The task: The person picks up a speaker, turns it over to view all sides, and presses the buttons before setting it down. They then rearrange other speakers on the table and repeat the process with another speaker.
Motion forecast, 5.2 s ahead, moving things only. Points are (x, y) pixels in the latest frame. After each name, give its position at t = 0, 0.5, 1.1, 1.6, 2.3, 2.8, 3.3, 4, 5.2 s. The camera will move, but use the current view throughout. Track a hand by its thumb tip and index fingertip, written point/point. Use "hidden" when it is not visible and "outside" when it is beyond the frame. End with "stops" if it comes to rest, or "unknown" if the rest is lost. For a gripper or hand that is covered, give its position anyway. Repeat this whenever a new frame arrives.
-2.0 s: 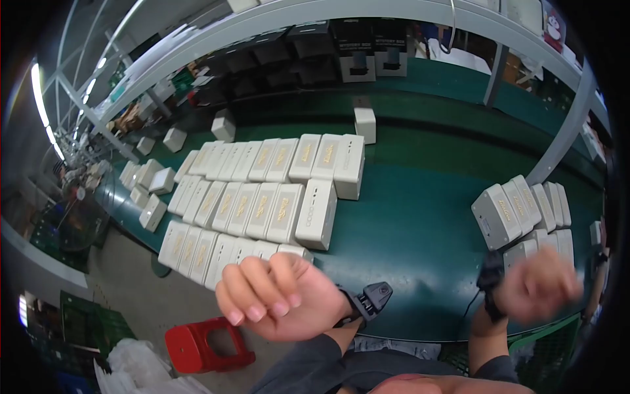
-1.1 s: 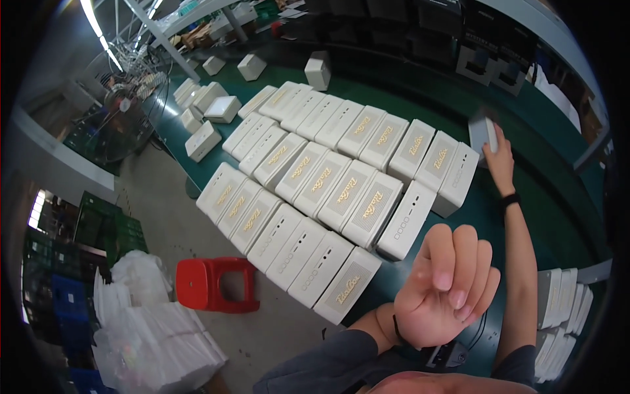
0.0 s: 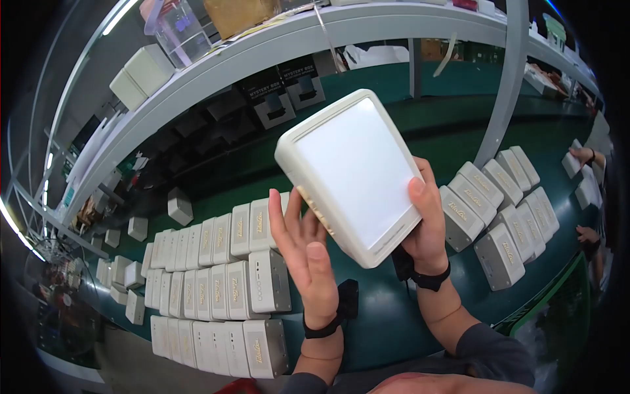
cream speaker with gold logo: (350, 177) (323, 195) (319, 196) (305, 196) (328, 215) (316, 220) (324, 224) (320, 228) (312, 220)
left hand: (317, 245)/(275, 194) (288, 237)/(276, 200) (269, 231)/(293, 198) (288, 242)/(258, 212) (335, 235)/(261, 194) (270, 230)/(266, 196) (273, 224)/(301, 197) (262, 239)/(283, 206) (254, 237)/(258, 205)
right hand: (416, 181)/(396, 159) (383, 229)/(383, 180) (359, 264)/(374, 211) (335, 266)/(360, 173) (374, 202)/(375, 163) (395, 233)/(365, 194) (383, 251)/(362, 218) (413, 278)/(389, 253) (346, 275)/(351, 189)

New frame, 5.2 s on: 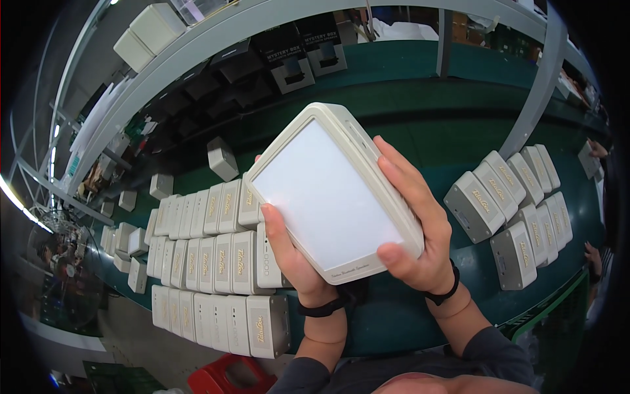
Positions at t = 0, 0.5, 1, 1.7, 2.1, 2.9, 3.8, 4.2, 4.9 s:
cream speaker with gold logo: (333, 193) (341, 185) (347, 192) (361, 211) (306, 215) (323, 256) (307, 324) (297, 296) (366, 294)
left hand: (265, 208)/(271, 172) (300, 226)/(265, 172) (272, 213)/(282, 177) (375, 286)/(295, 214) (221, 272)/(215, 208) (221, 252)/(235, 200) (230, 286)/(299, 298) (249, 257)/(290, 265) (271, 297)/(322, 274)
right hand: (371, 262)/(384, 162) (435, 193)/(393, 143) (399, 292)/(410, 159) (362, 237)/(359, 161) (361, 296)/(362, 186) (374, 192)/(339, 190) (370, 270)/(341, 270) (402, 300)/(394, 271) (388, 325)/(385, 274)

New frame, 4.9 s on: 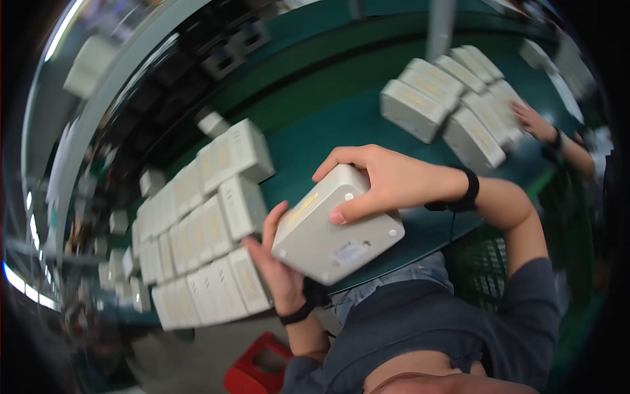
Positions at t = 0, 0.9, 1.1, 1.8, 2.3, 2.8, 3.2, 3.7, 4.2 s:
cream speaker with gold logo: (337, 225) (546, 106) (543, 106) (509, 102) (498, 107) (498, 107) (498, 107) hidden hidden
cream speaker with gold logo: (213, 124) (213, 124) (213, 124) (213, 124) (213, 124) (213, 124) (213, 124) (224, 111) (229, 93)
left hand: (238, 241)/(279, 209) (358, 263)/(361, 250) (360, 256)/(362, 245) (393, 341)/(400, 332) (372, 367)/(377, 359) (273, 367)/(280, 359) (214, 254)/(221, 244) (242, 182)/(235, 166) (220, 154)/(227, 138)
right hand: (342, 217)/(325, 175) (551, 105)/(559, 93) (548, 110)/(556, 98) (519, 94)/(526, 87) (527, 99)/(531, 84) (387, 87)/(373, 69) (270, 109)/(267, 94) (252, 108)/(248, 88) (310, 67)/(303, 62)

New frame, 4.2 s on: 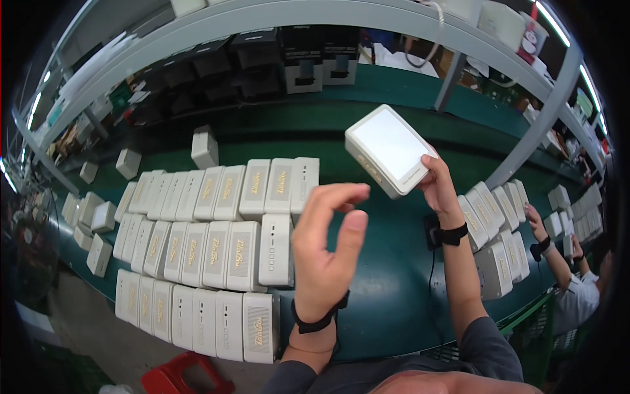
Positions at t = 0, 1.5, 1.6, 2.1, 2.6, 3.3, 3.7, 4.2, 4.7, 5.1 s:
cream speaker with gold logo: (391, 151) (423, 170) (424, 170) (424, 170) (425, 170) (409, 168) (411, 170) (406, 171) (392, 181) (392, 182)
left hand: (365, 217)/(364, 197) (320, 183)/(347, 166) (322, 183)/(352, 166) (330, 184)/(354, 167) (340, 188)/(352, 168) (324, 184)/(332, 166) (326, 186)/(337, 165) (316, 196)/(317, 170) (310, 226)/(276, 181) (334, 246)/(268, 191)
right hand: (424, 155)/(410, 140) (432, 239)/(465, 154) (414, 239)/(464, 151) (407, 224)/(463, 146) (411, 219)/(456, 146) (417, 201)/(446, 149) (418, 212)/(447, 152) (433, 204)/(444, 157) (417, 238)/(445, 156) (413, 236)/(430, 153)

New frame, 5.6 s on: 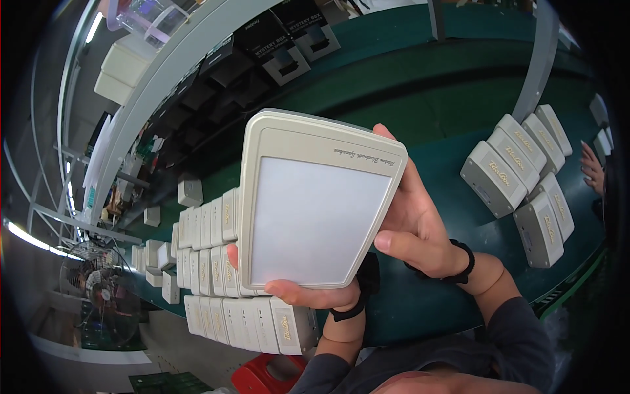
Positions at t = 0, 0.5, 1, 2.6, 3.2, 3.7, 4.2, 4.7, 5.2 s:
cream speaker with gold logo: (319, 202) (321, 211) (317, 215) (316, 219) (316, 213) (323, 177) (353, 185) (349, 196) (325, 198)
left hand: (263, 290)/(248, 231) (290, 299)/(248, 253) (286, 303)/(258, 248) (278, 298)/(264, 248) (278, 303)/(263, 239) (283, 251)/(276, 203) (352, 253)/(267, 230) (354, 265)/(271, 252) (301, 269)/(281, 230)
right hand: (384, 240)/(377, 132) (399, 225)/(373, 147) (404, 227)/(373, 148) (407, 228)/(371, 151) (403, 234)/(371, 145) (405, 222)/(392, 121) (432, 199)/(402, 117) (432, 210)/(400, 116) (438, 249)/(397, 120)

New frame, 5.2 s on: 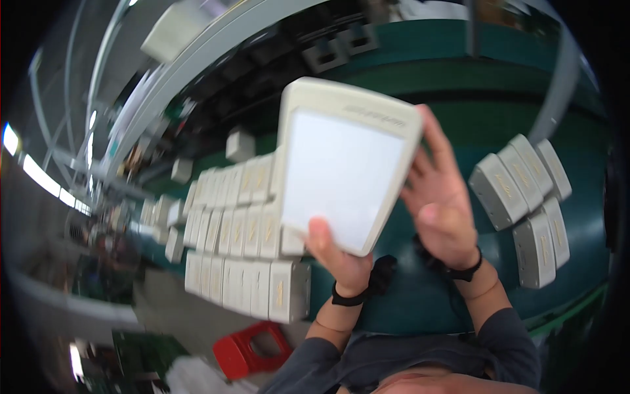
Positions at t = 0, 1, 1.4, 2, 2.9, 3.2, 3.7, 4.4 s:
cream speaker with gold logo: (345, 165) (172, 264) (174, 240) (171, 241) (164, 239) stops
cream speaker with gold logo: (388, 110) (388, 110) (388, 110) (388, 110) (388, 110) (401, 112) (349, 164) (353, 169)
cream speaker with gold logo: (240, 146) (240, 146) (240, 146) (240, 146) (240, 146) (240, 146) (240, 146) (277, 128)
left hand: (311, 224)/(299, 191) (160, 275)/(164, 270) (163, 249)/(168, 248) (156, 254)/(164, 251) (175, 276)/(171, 257) (205, 324)/(205, 292) (237, 135)/(228, 128) (271, 120)/(252, 117)
right hand: (431, 212)/(416, 112) (402, 334)/(381, 301) (401, 326)/(395, 307) (396, 324)/(391, 310) (402, 146)/(407, 107) (399, 116)/(407, 87) (349, 188)/(357, 148) (378, 228)/(381, 191)

